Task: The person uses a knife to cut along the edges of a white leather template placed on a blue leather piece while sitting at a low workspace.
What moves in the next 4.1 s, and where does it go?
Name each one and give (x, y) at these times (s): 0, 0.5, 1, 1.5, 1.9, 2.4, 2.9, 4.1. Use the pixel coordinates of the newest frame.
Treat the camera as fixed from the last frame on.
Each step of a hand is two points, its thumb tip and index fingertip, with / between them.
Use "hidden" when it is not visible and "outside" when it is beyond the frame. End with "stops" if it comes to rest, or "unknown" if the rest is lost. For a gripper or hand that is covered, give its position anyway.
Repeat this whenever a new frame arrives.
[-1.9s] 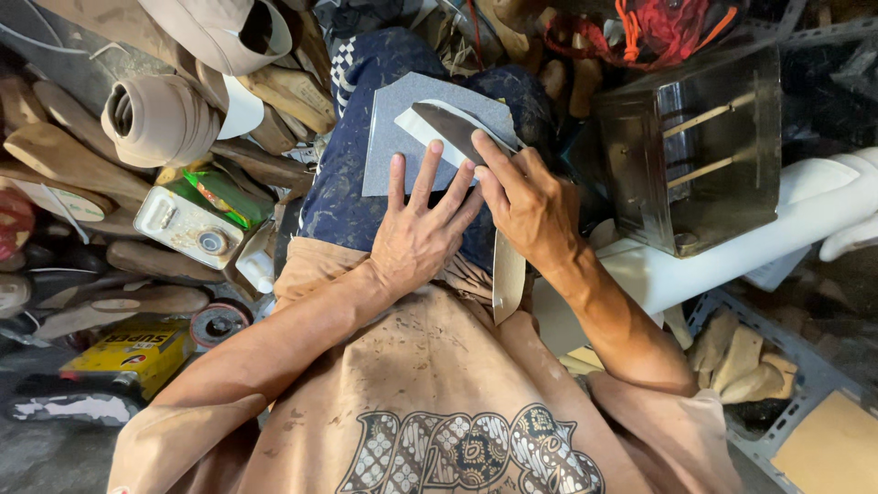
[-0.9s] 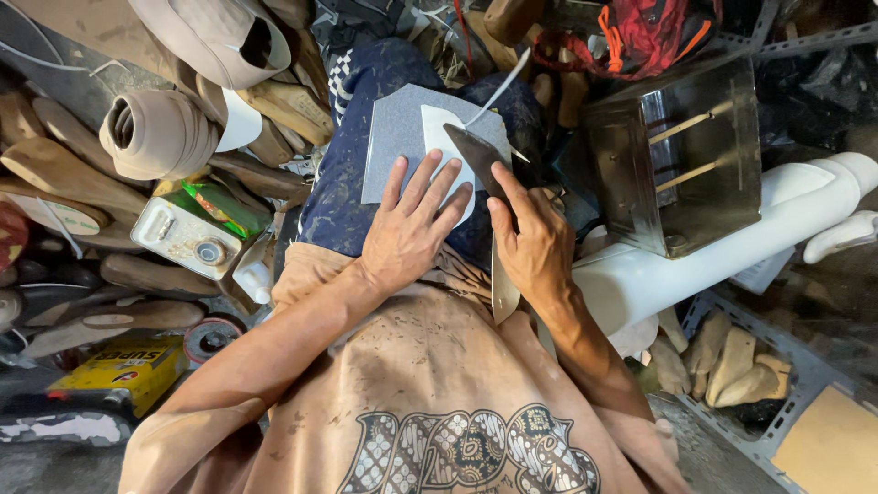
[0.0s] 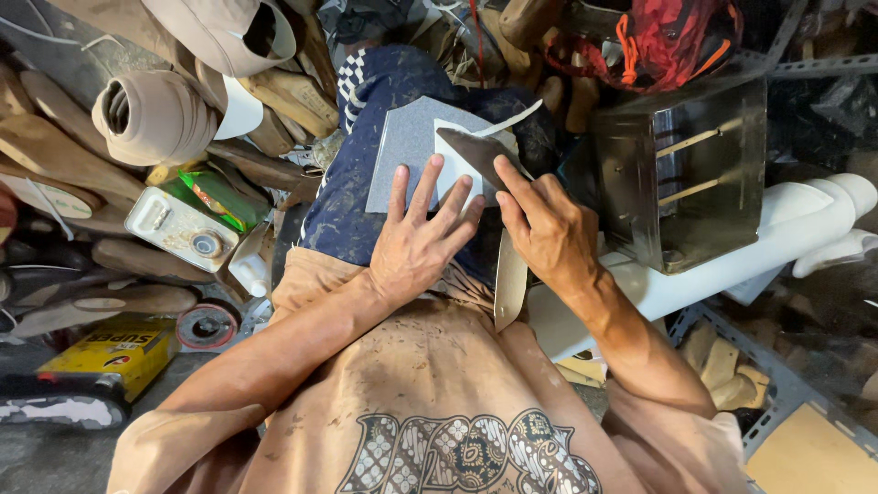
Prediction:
dark broad-bladed knife: (476, 151) (468, 142) (622, 196) (547, 284) (537, 284) (609, 230) (597, 198) (511, 190)
white curved leather piece: (464, 162) (461, 160) (463, 143) outside outside hidden hidden hidden
white curved leather piece: (510, 280) (510, 280) (510, 280) (516, 282) (510, 282) (557, 253) (468, 235) (450, 170)
left hand: (462, 223)/(480, 204) (464, 223)/(482, 201) (442, 208)/(474, 144) outside outside outside (468, 236)/(446, 222) (472, 217)/(497, 180)
right hand: (502, 196)/(494, 164) (499, 184)/(487, 150) (590, 226)/(593, 214) (531, 282)/(531, 271) (516, 287)/(519, 276) (562, 262)/(570, 263) (565, 240)/(540, 218) (515, 234)/(525, 202)

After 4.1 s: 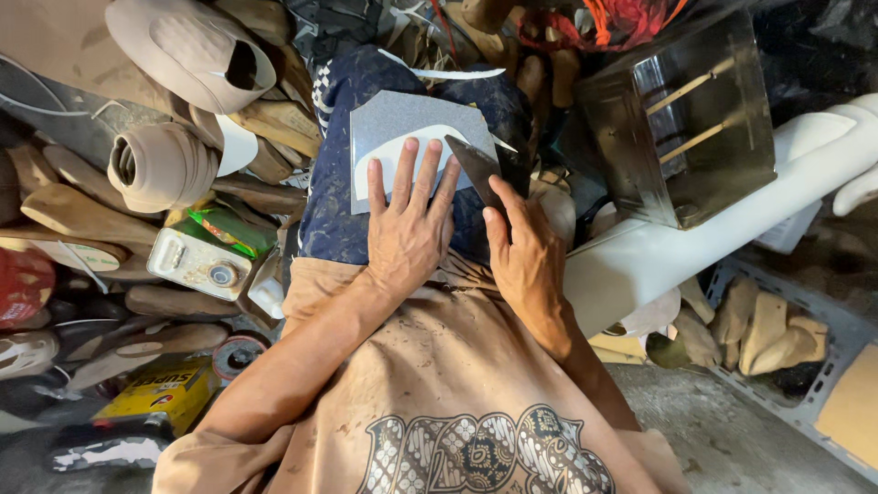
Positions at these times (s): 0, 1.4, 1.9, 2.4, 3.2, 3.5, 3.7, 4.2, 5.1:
dark broad-bladed knife: (476, 167) (483, 180) (478, 176) (481, 190) (454, 164) (443, 156) (430, 148) (475, 156) (471, 112)
white curved leather piece: (409, 156) (411, 143) (410, 140) (427, 153) (422, 148) (420, 147) (418, 149) (429, 168) (422, 175)
left hand: (445, 201)/(460, 159) (440, 220)/(464, 179) (435, 211)/(462, 173) (440, 225)/(470, 189) (435, 223)/(463, 188) (435, 222)/(460, 188) (436, 224)/(459, 190) (446, 212)/(460, 185) (427, 213)/(438, 192)
right hand: (489, 210)/(492, 176) (500, 215)/(499, 182) (489, 216)/(492, 182) (497, 228)/(496, 196) (477, 203)/(474, 172) (468, 196)/(463, 164) (457, 189)/(452, 157) (488, 193)/(486, 158) (491, 163)/(484, 128)

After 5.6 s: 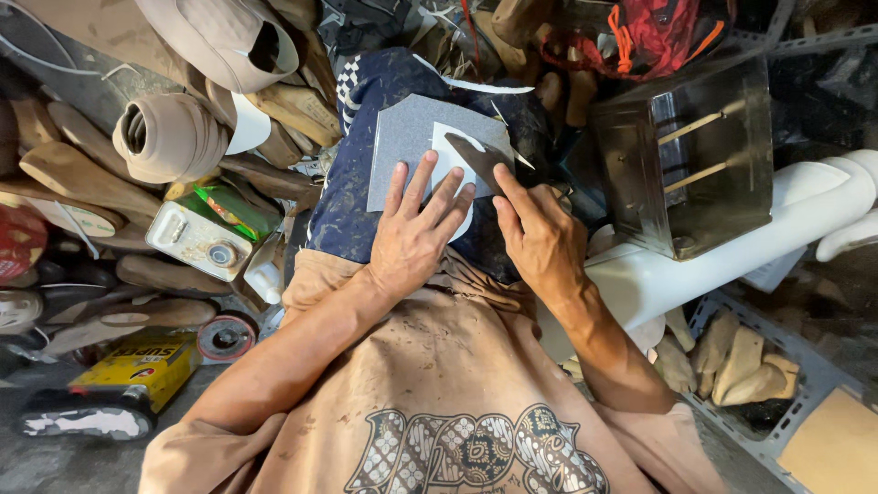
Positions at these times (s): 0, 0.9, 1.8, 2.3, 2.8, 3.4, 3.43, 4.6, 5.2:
dark broad-bladed knife: (477, 161) (614, 137) hidden hidden (558, 250) (624, 255) (621, 250) (608, 171) (503, 185)
white curved leather piece: (457, 173) outside outside outside hidden hidden hidden hidden hidden
white curved leather piece: hidden hidden outside outside (507, 274) (419, 316) (421, 329) (438, 160) (445, 161)
white curved leather piece: hidden hidden outside outside (506, 274) (491, 283) stops
left hand: (453, 212)/(472, 189) outside (277, 78)/outside (326, 70)/outside (470, 282)/(476, 243) (425, 267)/(432, 275) (441, 279)/(444, 287) (473, 218)/(473, 168) (473, 212)/(483, 168)
right hand: (498, 200)/(494, 169) (600, 180)/(618, 148) outside outside (548, 269)/(554, 284) (589, 275)/(568, 257) (574, 274)/(548, 255) (582, 238)/(611, 196) (507, 230)/(517, 198)

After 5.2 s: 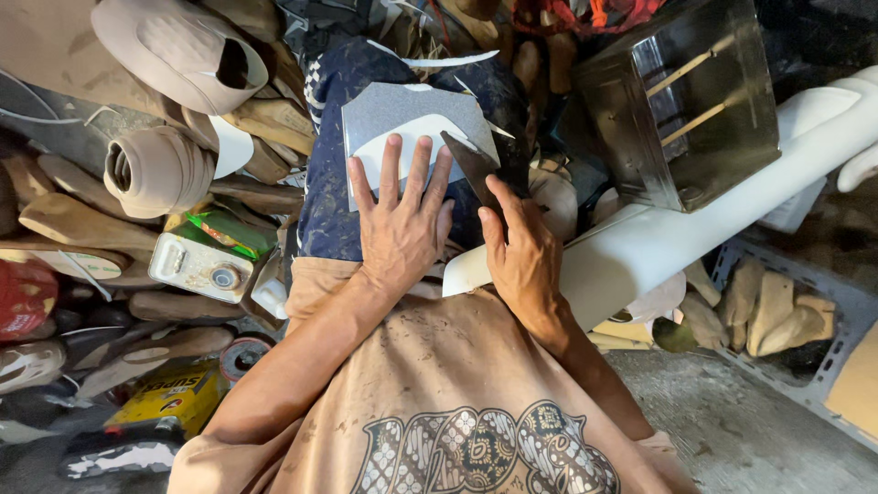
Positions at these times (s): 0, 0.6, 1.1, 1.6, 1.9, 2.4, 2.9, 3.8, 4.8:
dark broad-bladed knife: (472, 166) (460, 152) (453, 98) (474, 169) (473, 170) (511, 149) (467, 167) (438, 141) (485, 73)
white curved leather piece: (409, 151) (407, 146) (409, 146) (399, 150) (398, 149) (408, 136) (406, 133) (404, 130) (413, 130)
left hand: (447, 198)/(448, 151) (440, 195)/(446, 150) (441, 198)/(449, 153) (435, 208)/(459, 167) (433, 204)/(456, 164) (440, 211)/(459, 175) (431, 200)/(457, 167) (431, 202)/(457, 168) (441, 184)/(449, 140)
right hand: (484, 210)/(489, 176) (476, 196)/(477, 164) (473, 145)/(473, 113) (494, 211)/(495, 178) (490, 207)/(488, 177) (523, 193)/(523, 160) (486, 208)/(484, 174) (467, 182)/(460, 150) (509, 127)/(503, 87)

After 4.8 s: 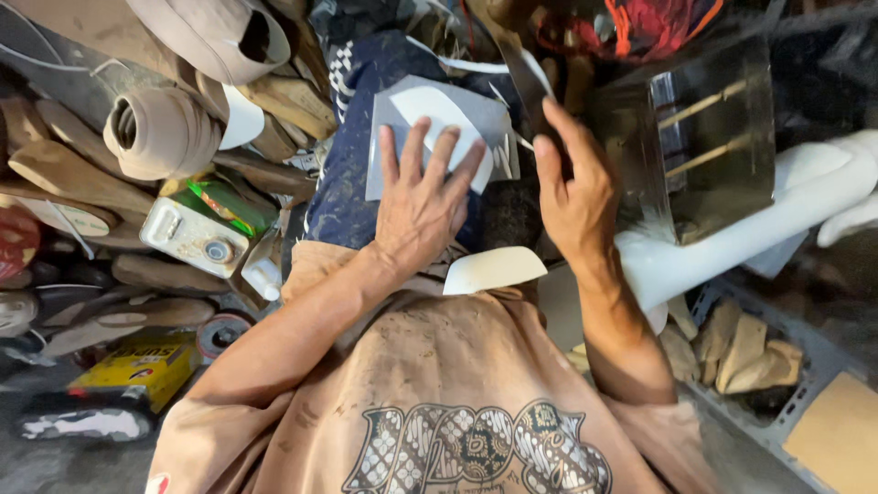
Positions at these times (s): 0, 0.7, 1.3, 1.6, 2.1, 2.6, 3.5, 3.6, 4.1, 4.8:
dark broad-bladed knife: (530, 85) (477, 154) (464, 138) (456, 129) (596, 117) (612, 221) (616, 174) (652, 162) outside (714, 50)
white curved leather piece: (446, 130) (451, 142) (447, 139) (445, 141) (374, 97) hidden hidden hidden outside outside
white curved leather piece: (494, 270) (494, 270) (494, 270) (494, 270) (494, 270) (494, 270) (485, 211) (501, 211) (517, 134) outside
left hand: (464, 187)/(480, 145) (454, 203)/(475, 177) (454, 199)/(470, 177) (452, 199)/(470, 178) (391, 168)/(395, 94) outside (440, 219)/(463, 185) (461, 226)/(483, 195) (484, 132)/(507, 102) outside
right hand: (544, 140)/(544, 101) (495, 198)/(494, 164) (490, 179)/(485, 148) (487, 170)/(477, 141) (580, 168)/(605, 137) (592, 249)/(591, 234) (586, 216)/(582, 186) (615, 201)/(614, 174) outside/(726, 20) outside

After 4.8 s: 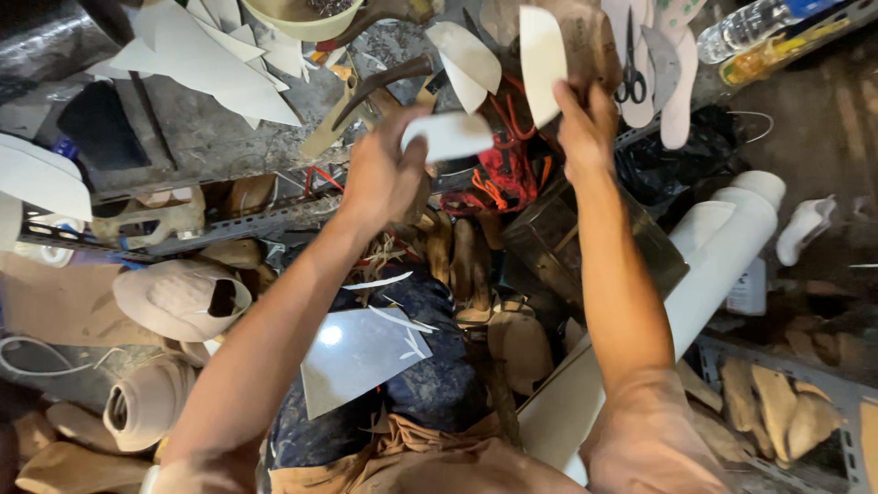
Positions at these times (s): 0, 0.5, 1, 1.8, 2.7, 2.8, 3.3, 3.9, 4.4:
dark broad-bladed knife: (516, 236) (500, 277) (427, 288) (445, 344) (396, 353) (394, 351) (379, 314) (437, 339) (407, 365)
white curved leather piece: (447, 136) (440, 101) hidden hidden hidden hidden hidden hidden hidden
white curved leather piece: (543, 63) (461, 330) (333, 416) (337, 385) (338, 366) (337, 366) (344, 372) (334, 360) (339, 369)
left hand: (419, 140)/(429, 110) (440, 328)/(440, 287) (316, 417)/(301, 393) (394, 410)/(382, 372) (379, 392)/(379, 356) (379, 393)/(377, 356) (384, 398)/(382, 360) (400, 391)/(381, 332) (384, 405)/(393, 365)
right hand: (559, 83)/(561, 87) (494, 320)/(496, 310) (444, 329)/(443, 323) (452, 384)/(458, 346) (417, 387)/(410, 362) (415, 383)/(408, 358) (406, 342)/(396, 322) (458, 374)/(452, 347) (431, 395)/(424, 368)

